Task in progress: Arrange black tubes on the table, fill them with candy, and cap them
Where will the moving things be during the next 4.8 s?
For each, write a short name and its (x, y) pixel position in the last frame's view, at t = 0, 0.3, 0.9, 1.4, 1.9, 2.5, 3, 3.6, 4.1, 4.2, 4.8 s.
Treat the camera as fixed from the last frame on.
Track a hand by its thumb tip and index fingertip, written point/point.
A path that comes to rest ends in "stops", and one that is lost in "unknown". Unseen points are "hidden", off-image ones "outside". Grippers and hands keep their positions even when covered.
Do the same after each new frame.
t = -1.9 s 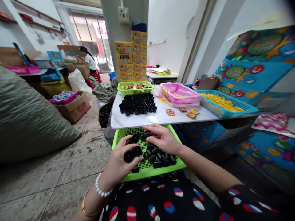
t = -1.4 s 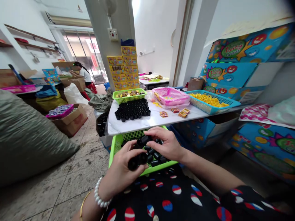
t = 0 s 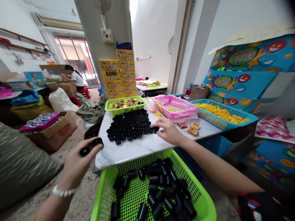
bunch of black tubes: (91, 147) (99, 125) (101, 123) (103, 127) (109, 127) (112, 126) stops
black tube: (156, 129) (156, 120) hidden hidden hidden hidden hidden hidden hidden hidden hidden
bunch of black tubes: hidden hidden hidden hidden hidden hidden (134, 197) (137, 219) outside outside outside
black tube: hidden hidden hidden hidden (133, 173) (136, 174) (138, 175) (147, 204) hidden hidden hidden
left hand: (102, 146)/(99, 141) (103, 122)/(102, 123) (108, 121)/(107, 121) (107, 123)/(106, 123) (111, 122)/(110, 123) (120, 170)/(120, 166) (138, 201)/(131, 198) outside/(147, 206) outside outside (113, 220)/(108, 207)
right hand: (159, 132)/(151, 128) (153, 118)/(154, 116) (154, 120)/(153, 118) (158, 130)/(156, 129) (161, 154)/(158, 153) (131, 182)/(130, 185) (142, 177)/(135, 174) (154, 207)/(141, 196) outside outside (121, 191)/(120, 182)

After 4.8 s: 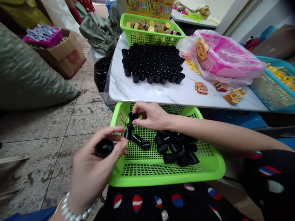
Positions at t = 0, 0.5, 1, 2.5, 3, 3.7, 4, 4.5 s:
bunch of black tubes: (105, 148) (112, 134) (120, 140) (103, 142) (122, 141) (120, 145) (123, 146) (122, 152)
black tube: (134, 117) (121, 127) hidden hidden hidden hidden hidden hidden
black tube: (146, 145) (146, 143) (140, 130) hidden hidden hidden hidden hidden
black tube: hidden hidden hidden (133, 143) (151, 127) (138, 131) (137, 130) (145, 109)
left hand: (126, 143)/(121, 131) (127, 134)/(124, 123) (132, 140)/(132, 128) (121, 136)/(120, 130) (132, 141)/(131, 134) (132, 144)/(133, 135) (134, 145)/(135, 136) (132, 149)/(137, 142)
right hand: (132, 123)/(132, 116) (144, 145)/(146, 141) (140, 134)/(137, 126) (136, 140)/(131, 138) (147, 137)/(132, 121) (139, 136)/(126, 117) (140, 133)/(128, 118) (136, 161)/(119, 134)

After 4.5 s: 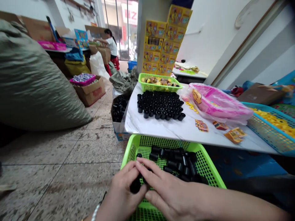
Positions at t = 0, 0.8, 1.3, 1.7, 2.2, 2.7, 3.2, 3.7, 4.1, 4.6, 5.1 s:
bunch of black tubes: (136, 184) (126, 116) (133, 97) (129, 95) (131, 106) (129, 98) (139, 101) stops
black tube: (157, 142) (162, 125) (189, 108) hidden hidden hidden hidden hidden hidden hidden hidden
black tube: (139, 157) (139, 157) (139, 157) (139, 157) (139, 157) (139, 157) (139, 157) (139, 157) (142, 156) (146, 155) (150, 154)
black tube: (153, 157) (153, 157) (153, 157) (153, 157) (153, 157) (153, 157) (153, 157) (153, 157) (153, 157) (149, 178) (154, 174)
left hand: (145, 181)/(150, 174) (134, 114)/(133, 113) (137, 96)/(135, 94) (134, 94)/(132, 93) (133, 100)/(132, 98) (131, 100)/(129, 98) (135, 104)/(133, 100) (140, 159)/(142, 156) (148, 173)/(152, 158) (149, 189)/(147, 190) (156, 178)/(146, 184)
right hand: (150, 195)/(137, 164) (164, 130)/(158, 119) (190, 111)/(187, 105) (184, 110)/(185, 100) (192, 113)/(190, 110) (195, 129)/(190, 126) (203, 146)/(196, 142) (155, 156)/(155, 153) (157, 162)/(157, 160) (139, 157)/(136, 155) (152, 156)/(145, 148)

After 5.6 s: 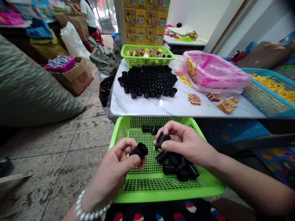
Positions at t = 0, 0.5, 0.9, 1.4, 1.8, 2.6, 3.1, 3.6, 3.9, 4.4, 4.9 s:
black tube: (162, 141) (153, 168) hidden hidden hidden hidden hidden hidden hidden hidden hidden
black tube: (139, 152) (143, 171) (136, 156) (129, 136) (128, 133) (136, 139) (135, 139) (136, 137) (136, 137) (136, 140) (132, 142)
black tube: (147, 129) (147, 129) (147, 129) (144, 128) (137, 127) hidden hidden hidden hidden hidden hidden
black tube: hidden hidden hidden hidden (152, 132) (146, 127) (143, 132) (143, 128) (144, 129) (143, 134) hidden
left hand: (142, 154)/(139, 146) (152, 176)/(157, 168) (150, 159)/(144, 160) (143, 133)/(139, 126) (142, 132)/(141, 124) (142, 141)/(143, 131) (142, 141)/(145, 133) (143, 141)/(147, 132) (143, 141)/(145, 133) (145, 142)/(148, 136) (138, 127)/(141, 131)
right hand: (160, 146)/(159, 134) (157, 175)/(146, 156) (155, 150)/(146, 146) (145, 130)/(142, 126) (151, 133)/(148, 130) (146, 132)/(141, 123) (145, 136)/(139, 123) (145, 134)/(140, 122) (148, 134)/(142, 121) (145, 140)/(138, 128) (156, 133)/(156, 133)

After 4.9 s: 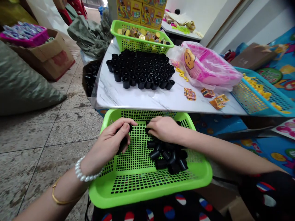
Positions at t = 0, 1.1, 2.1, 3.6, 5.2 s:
black tube: (124, 140) (128, 133) (119, 132) (109, 86) hidden
black tube: (148, 130) (144, 120) (140, 106) (140, 95) hidden
left hand: (132, 123)/(134, 127) (139, 137)/(141, 126) (127, 127)/(132, 117) (114, 90)/(111, 78) (151, 139)/(147, 132)
right hand: (150, 129)/(149, 129) (149, 123)/(140, 107) (139, 108)/(135, 99) (139, 99)/(135, 90) (162, 131)/(157, 129)

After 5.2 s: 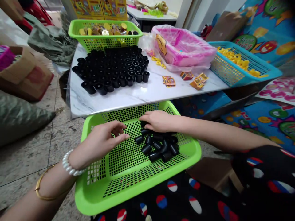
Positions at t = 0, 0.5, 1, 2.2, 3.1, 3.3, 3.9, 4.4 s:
black tube: (144, 124) (122, 121) (119, 142) (130, 152) (125, 151) (124, 150) (123, 139) (128, 139)
black tube: hidden hidden (133, 130) (141, 145) hidden hidden hidden hidden
black tube: hidden hidden hidden hidden hidden hidden (147, 134) (136, 128)
left hand: (131, 137)/(128, 131) (128, 127)/(126, 122) (122, 142)/(121, 136) (137, 156)/(139, 144) (129, 146)/(130, 150) (138, 146)/(132, 144) (129, 142)/(127, 132) (129, 143)/(128, 134)
right hand: (147, 125)/(143, 124) (132, 119)/(127, 107) (133, 136)/(130, 131) (141, 152)/(136, 142) (150, 131)/(147, 128) (146, 135)/(140, 132) (148, 136)/(151, 131) (136, 132)/(130, 126)

